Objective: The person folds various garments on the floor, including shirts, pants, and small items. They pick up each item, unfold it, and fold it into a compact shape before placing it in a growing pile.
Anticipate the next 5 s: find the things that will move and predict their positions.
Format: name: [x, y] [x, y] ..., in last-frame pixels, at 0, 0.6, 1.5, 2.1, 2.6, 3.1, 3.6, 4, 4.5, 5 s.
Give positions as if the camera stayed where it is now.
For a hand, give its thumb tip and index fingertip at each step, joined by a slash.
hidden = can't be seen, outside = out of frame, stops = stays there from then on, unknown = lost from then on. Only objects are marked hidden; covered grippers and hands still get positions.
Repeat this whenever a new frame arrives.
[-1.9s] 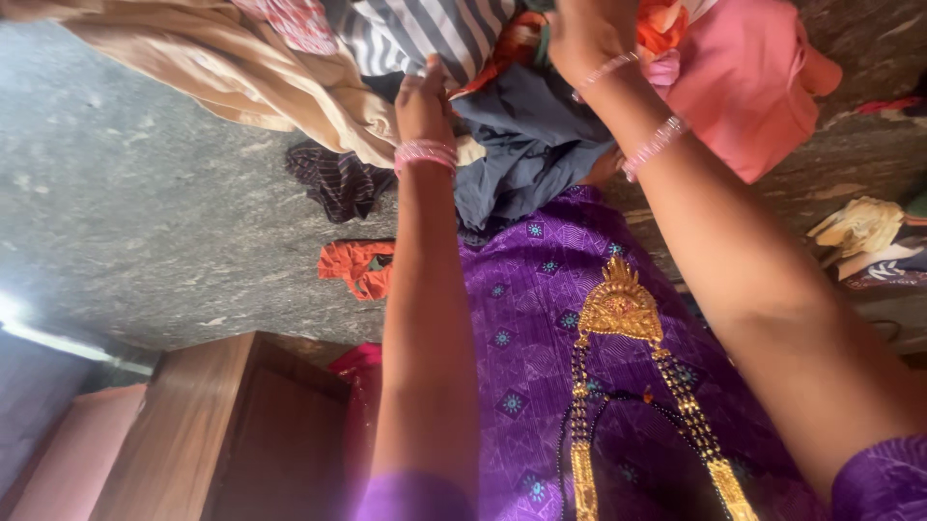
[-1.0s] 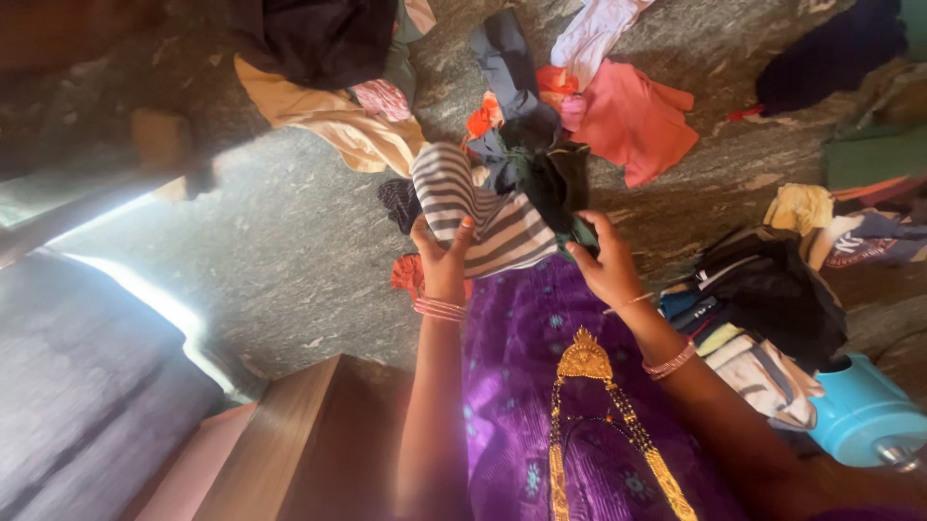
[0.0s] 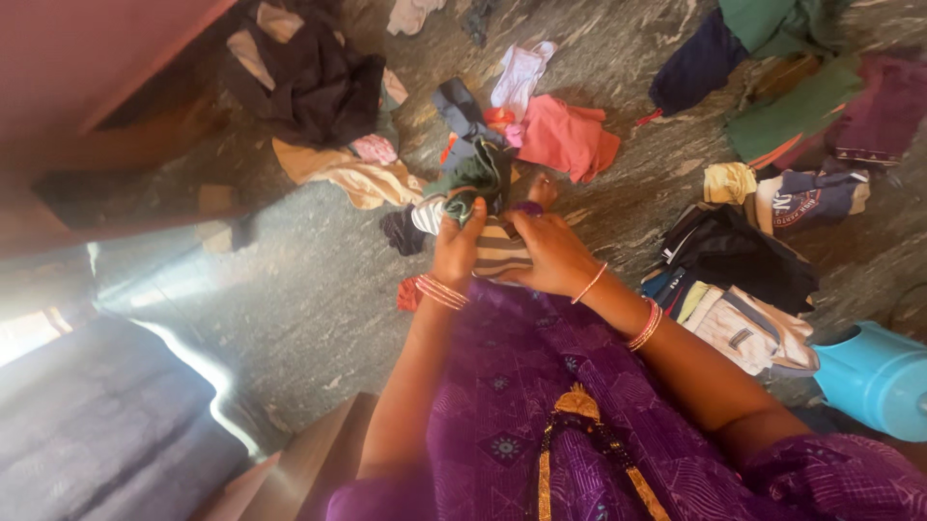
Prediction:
gray and white striped garment: [492, 246] [553, 194] outside outside outside outside stops
dark green drawstring pants: [479, 179] [502, 131] outside outside outside outside outside outside outside outside
left hand: [482, 203]/[480, 192] [495, 138]/[481, 135] outside outside outside outside outside outside outside outside
right hand: [499, 277]/[501, 220] [602, 195]/[607, 174] outside outside outside outside outside outside outside outside

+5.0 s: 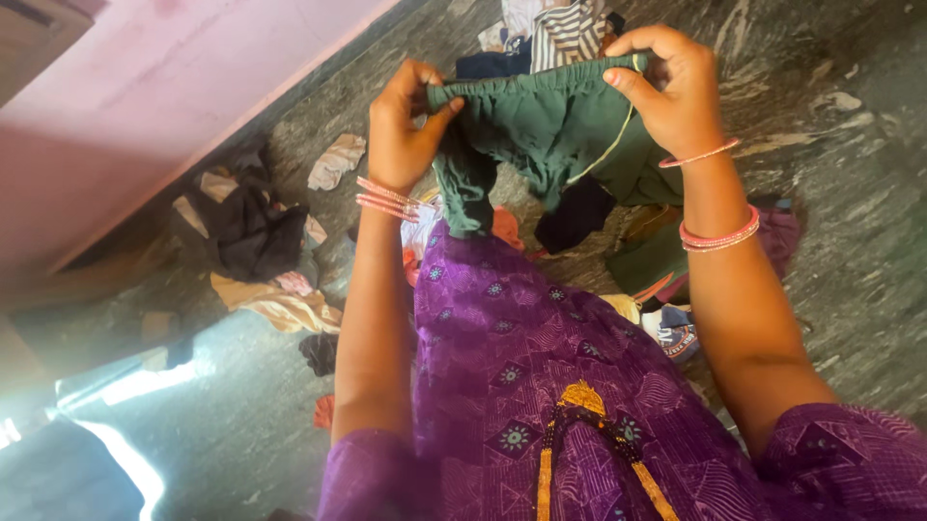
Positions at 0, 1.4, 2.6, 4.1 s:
dark green drawstring pants: [539, 123] [517, 167] [604, 189] [558, 262]
left hand: [458, 98]/[438, 83] [552, 206]/[531, 176] [524, 236]/[516, 248] [552, 227]/[553, 194]
right hand: [605, 71]/[613, 52] [575, 204]/[584, 182] [747, 90]/[725, 60] [561, 254]/[568, 232]

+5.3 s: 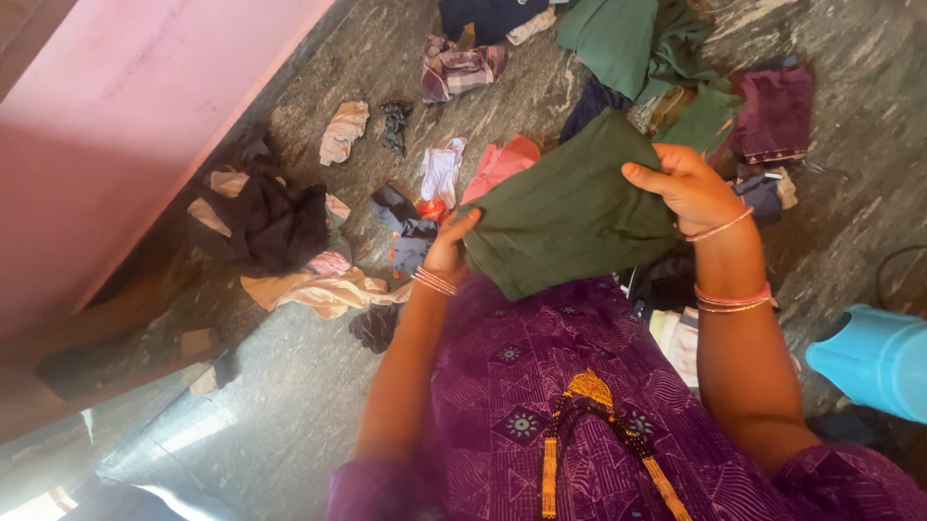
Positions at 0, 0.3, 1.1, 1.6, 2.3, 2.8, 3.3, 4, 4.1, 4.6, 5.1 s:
dark green drawstring pants: [571, 210] [546, 146] outside outside outside hidden hidden hidden hidden hidden hidden
left hand: [476, 213]/[491, 198] [475, 163]/[472, 141] [506, 65]/[507, 61] [497, 88]/[494, 85] [499, 123]/[489, 121] [453, 186]/[441, 183] [382, 276]/[374, 270] [388, 342]/[378, 329] [394, 356]/[384, 343] [442, 379]/[445, 370] [426, 362]/[420, 358]
right hand: [628, 170]/[614, 168] [593, 107]/[591, 113] outside [560, 17]/[551, 9] [529, 117]/[521, 113] [497, 189]/[483, 179] [412, 258]/[400, 251] [409, 342]/[400, 332] [401, 340]/[395, 334] [418, 326]/[412, 323] [439, 325]/[435, 320]

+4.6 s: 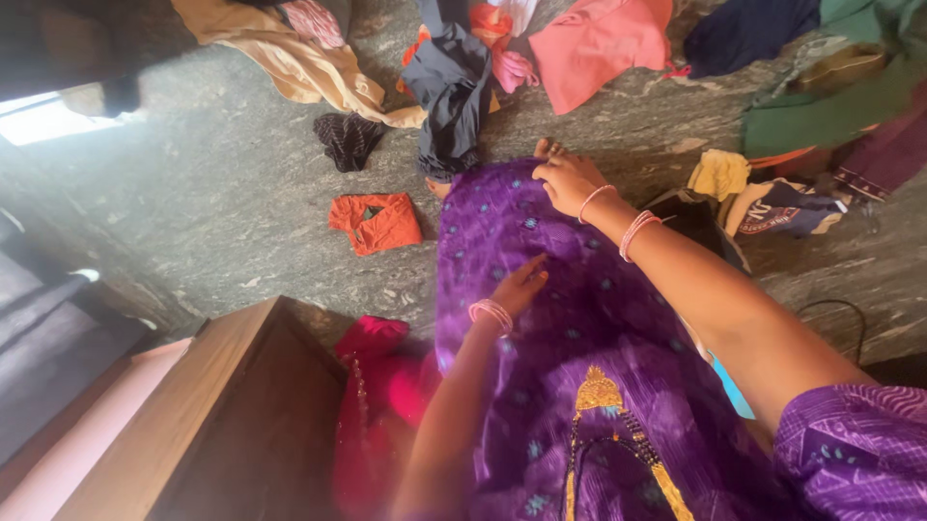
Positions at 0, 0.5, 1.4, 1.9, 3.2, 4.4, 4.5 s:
blue-gray pants: [450, 84] [450, 84] [519, 63] [688, 62] outside outside outside
small pink cloth: [513, 68] [513, 68] [551, 99] [731, 168] outside stops
left hand: [545, 275]/[544, 254] [475, 176]/[468, 166] [506, 184]/[509, 167] [597, 227]/[612, 212] [829, 217]/[871, 136] outside outside
right hand: [547, 187]/[539, 178] [513, 137]/[510, 128] [557, 132]/[565, 125] [717, 192]/[749, 182] outside outside outside

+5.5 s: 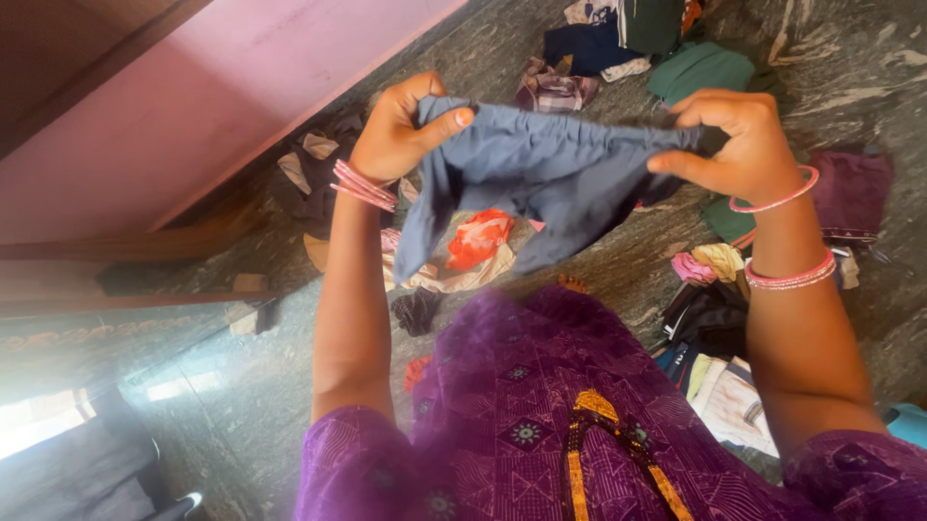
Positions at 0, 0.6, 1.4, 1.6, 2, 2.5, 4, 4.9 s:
blue-gray pants: [543, 174] [535, 157] [547, 173] [545, 194] [565, 200] [584, 217] [435, 220] [444, 231]
left hand: [469, 119]/[440, 120] [555, 161]/[509, 82] [543, 179]/[503, 143] [534, 221]/[496, 196] [525, 252]/[502, 244] [493, 214]/[470, 210] [408, 223]/[359, 190] [348, 233]/[297, 210]
right hand: [654, 172]/[676, 143] [566, 171]/[564, 132] [566, 149]/[555, 96] [571, 155]/[561, 107] [605, 158]/[585, 106] [644, 210]/[600, 107] [501, 212]/[489, 221] [526, 165]/[527, 167]

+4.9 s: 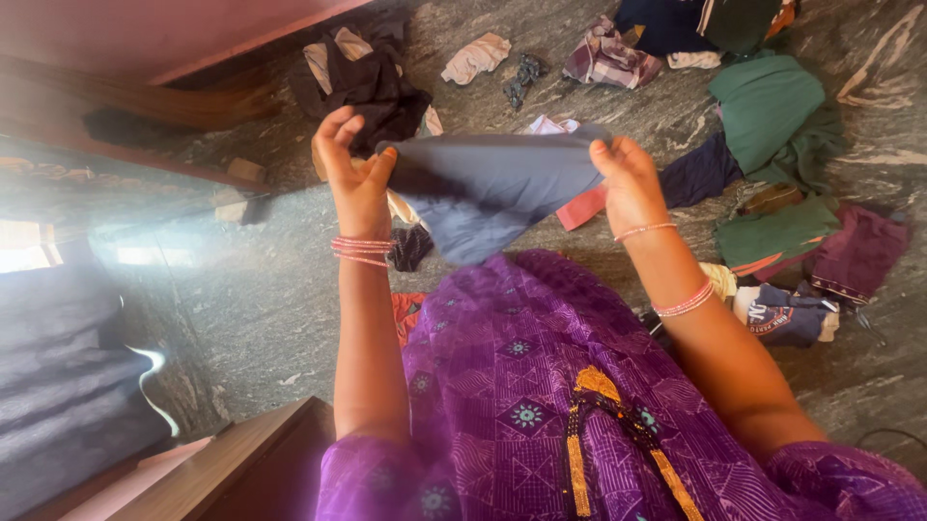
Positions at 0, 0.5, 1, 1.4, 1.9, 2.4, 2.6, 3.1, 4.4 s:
blue-gray pants: [492, 185] [526, 175] [542, 213] [558, 178] [549, 147] [507, 127] [482, 120] [501, 134] [597, 245]
left hand: [393, 155]/[348, 112] [442, 172]/[440, 139] [432, 187]/[425, 180] [494, 135]/[478, 136] [515, 150]/[501, 122] [464, 100]/[444, 72] [415, 103]/[410, 73] [441, 105]/[431, 72] [582, 275]/[592, 214]
right hand: [599, 144]/[598, 146] [586, 170]/[591, 126] [648, 192]/[665, 177] [619, 144]/[632, 141] [610, 160]/[622, 129] [534, 251]/[540, 213] [565, 213]/[569, 189] [594, 168]/[575, 160] [620, 248]/[621, 225]

